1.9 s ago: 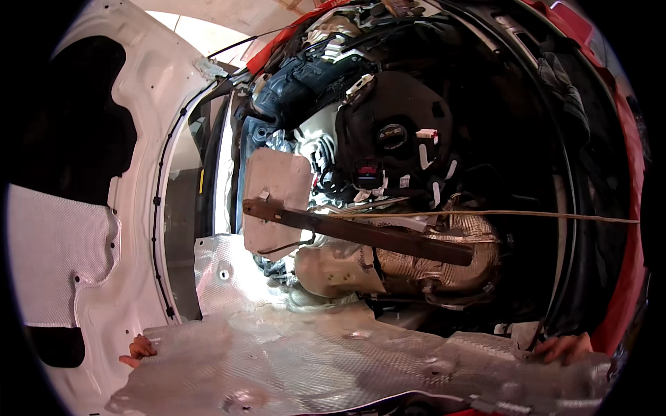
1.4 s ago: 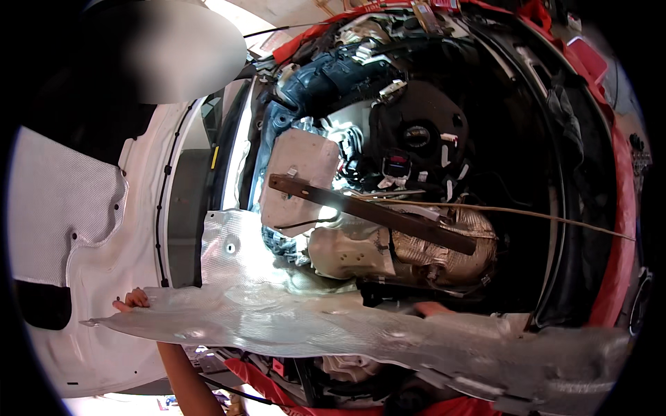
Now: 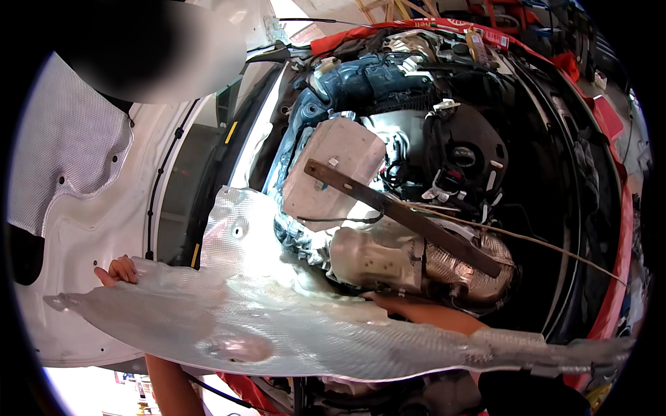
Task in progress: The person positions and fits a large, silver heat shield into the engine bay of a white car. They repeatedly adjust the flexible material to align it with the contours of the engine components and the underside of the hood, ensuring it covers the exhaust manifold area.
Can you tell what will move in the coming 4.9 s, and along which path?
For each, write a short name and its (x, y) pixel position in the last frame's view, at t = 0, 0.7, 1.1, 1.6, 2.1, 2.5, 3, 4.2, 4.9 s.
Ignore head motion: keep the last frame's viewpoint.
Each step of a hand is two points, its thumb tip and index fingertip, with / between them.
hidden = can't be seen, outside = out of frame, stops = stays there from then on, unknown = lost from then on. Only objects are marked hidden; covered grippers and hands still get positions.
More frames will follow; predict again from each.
large silver heat shield: (286, 328) (310, 312) (319, 345) (309, 321) (279, 322) (310, 314) (314, 312) (306, 279) (387, 315)
left hand: (92, 270)/(123, 284) (107, 290)/(152, 297) (113, 296)/(163, 309) (166, 266)/(175, 284) (183, 277)/(204, 295) (190, 272)/(207, 281) (180, 244)/(201, 256) (169, 239)/(178, 241) (172, 233)/(181, 249)
right hand: (369, 307)/(358, 298) (506, 382)/(527, 345) (503, 327)/(520, 326) (485, 331)/(499, 331) (458, 350)/(471, 347) (458, 336)/(474, 330) (445, 337)/(461, 337) (442, 347)/(453, 313) (557, 328)/(570, 321)

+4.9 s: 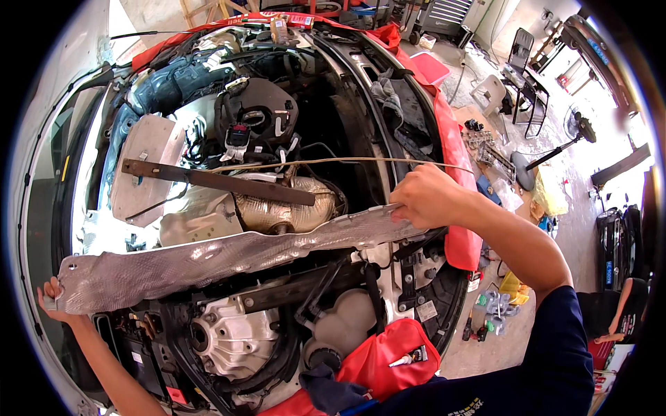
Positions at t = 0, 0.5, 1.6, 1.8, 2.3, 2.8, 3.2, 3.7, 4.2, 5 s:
large silver heat shield: (213, 262) (209, 247) (141, 287) (139, 305) (155, 313) (159, 323) (155, 304) (151, 301) (161, 326) (138, 324)
left hand: (40, 282)/(51, 296) (42, 293)/(48, 284) (51, 267)/(69, 280) (52, 272)/(71, 284) (107, 225)/(99, 227) (103, 226)/(96, 234) (104, 226)/(98, 232) (104, 220)/(101, 218) (103, 232)/(98, 235) (60, 296)/(84, 299)
right hand: (397, 216)/(407, 205) (371, 168)/(367, 158) (276, 255)/(286, 237) (281, 294)/(290, 288) (274, 327)/(271, 308) (265, 329)/(269, 307) (268, 295)/(263, 280) (261, 324)/(266, 302) (266, 329)/(267, 322) (275, 332)/(246, 305)

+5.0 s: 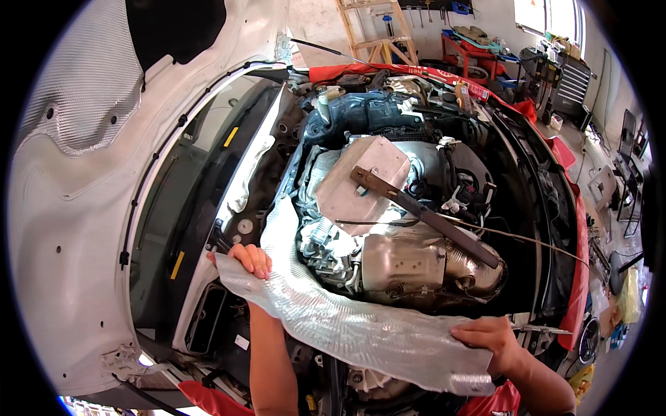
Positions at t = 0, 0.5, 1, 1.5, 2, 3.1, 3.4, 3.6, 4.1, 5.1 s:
large silver heat shield: (338, 322) (332, 313) (336, 297) (336, 311) (338, 315) (333, 287) (326, 284) (335, 299) (340, 317) (364, 268)
left hand: (205, 250)/(248, 270) (209, 244)/(249, 260) (291, 211)/(283, 208) (286, 203)/(278, 196) (287, 209)/(278, 187) (294, 204)/(289, 193) (291, 204)/(287, 197) (294, 206)/(290, 199) (231, 198)/(258, 188) (238, 194)/(268, 208)
right hand: (465, 357)/(457, 331) (460, 354)/(450, 329) (464, 337)/(459, 327) (468, 343)/(462, 330) (466, 344)/(461, 328) (464, 313)/(464, 303) (461, 316)/(467, 301) (469, 318)/(470, 309) (475, 328)/(479, 320) (345, 305)/(342, 300)

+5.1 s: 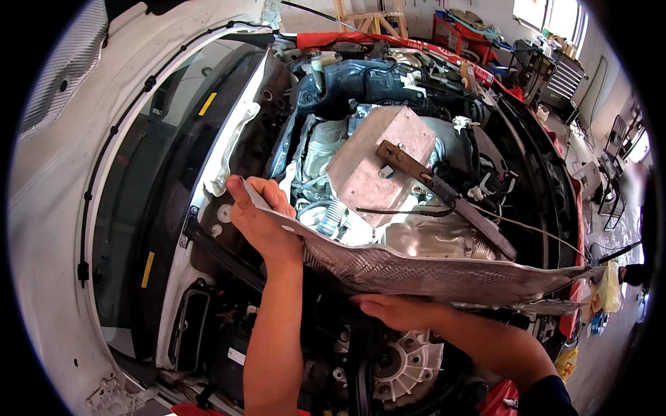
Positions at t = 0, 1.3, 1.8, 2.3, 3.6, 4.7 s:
large silver heat shield: (395, 272) (330, 241) (341, 233) (338, 234) (329, 237) (359, 318)
left hand: (225, 180)/(270, 199) (265, 150)/(322, 168) (287, 147)/(317, 155) (281, 152)/(310, 162) (283, 159)/(315, 162) (256, 259)/(271, 268)

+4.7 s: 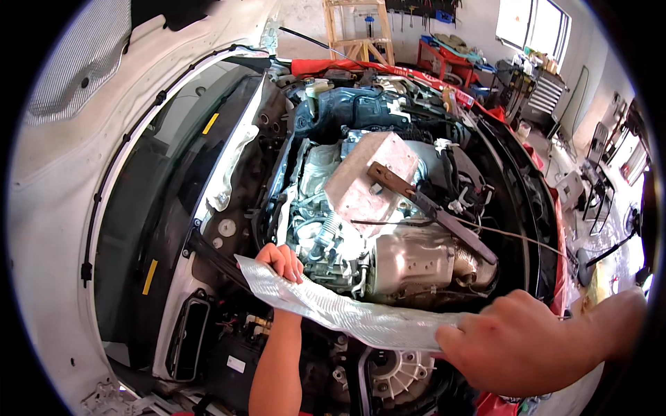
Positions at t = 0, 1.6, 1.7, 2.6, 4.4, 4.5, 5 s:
large silver heat shield: (354, 317) (400, 284) (400, 284) (400, 284) (322, 359) (321, 360) (381, 342)
work light with rusty bar handle: (375, 179) (596, 116) (631, 144) (598, 258) (365, 200) (366, 204) (359, 207)
left hand: (263, 262)/(274, 271) (272, 234)/(270, 235) (271, 240)/(268, 239) unknown
right hand: (450, 359)/(466, 348) (586, 273)/(591, 260) (602, 289)/(607, 276) (581, 335)/(583, 330) (445, 238)/(442, 221) (450, 239)/(447, 221) (545, 319)/(539, 308)

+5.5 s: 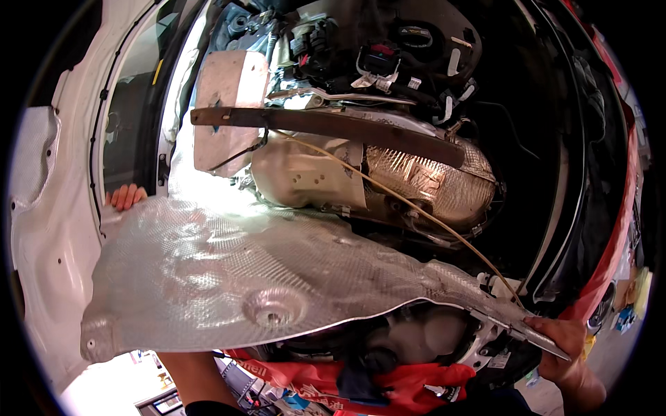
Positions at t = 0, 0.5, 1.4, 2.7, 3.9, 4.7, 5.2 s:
large silver heat shield: (265, 270) (270, 275) (282, 256) (292, 252) (288, 226) (274, 215) (283, 230)
thin beige power cord: (406, 202) (406, 202) (406, 202) (406, 202) (560, 173) (488, 212) (490, 206)
left hand: (112, 190)/(115, 205) (108, 214)/(119, 221) (119, 195)/(133, 202) (126, 266)/(134, 253) (479, 284)/(466, 286) (400, 276)/(386, 258) (414, 261)/(399, 255)
right hand: (541, 337)/(536, 325) (537, 335)/(527, 325) (537, 310)/(522, 302) (520, 307)/(562, 262) (606, 218)/(600, 231) (524, 273)/(512, 258) (530, 261)/(518, 220)

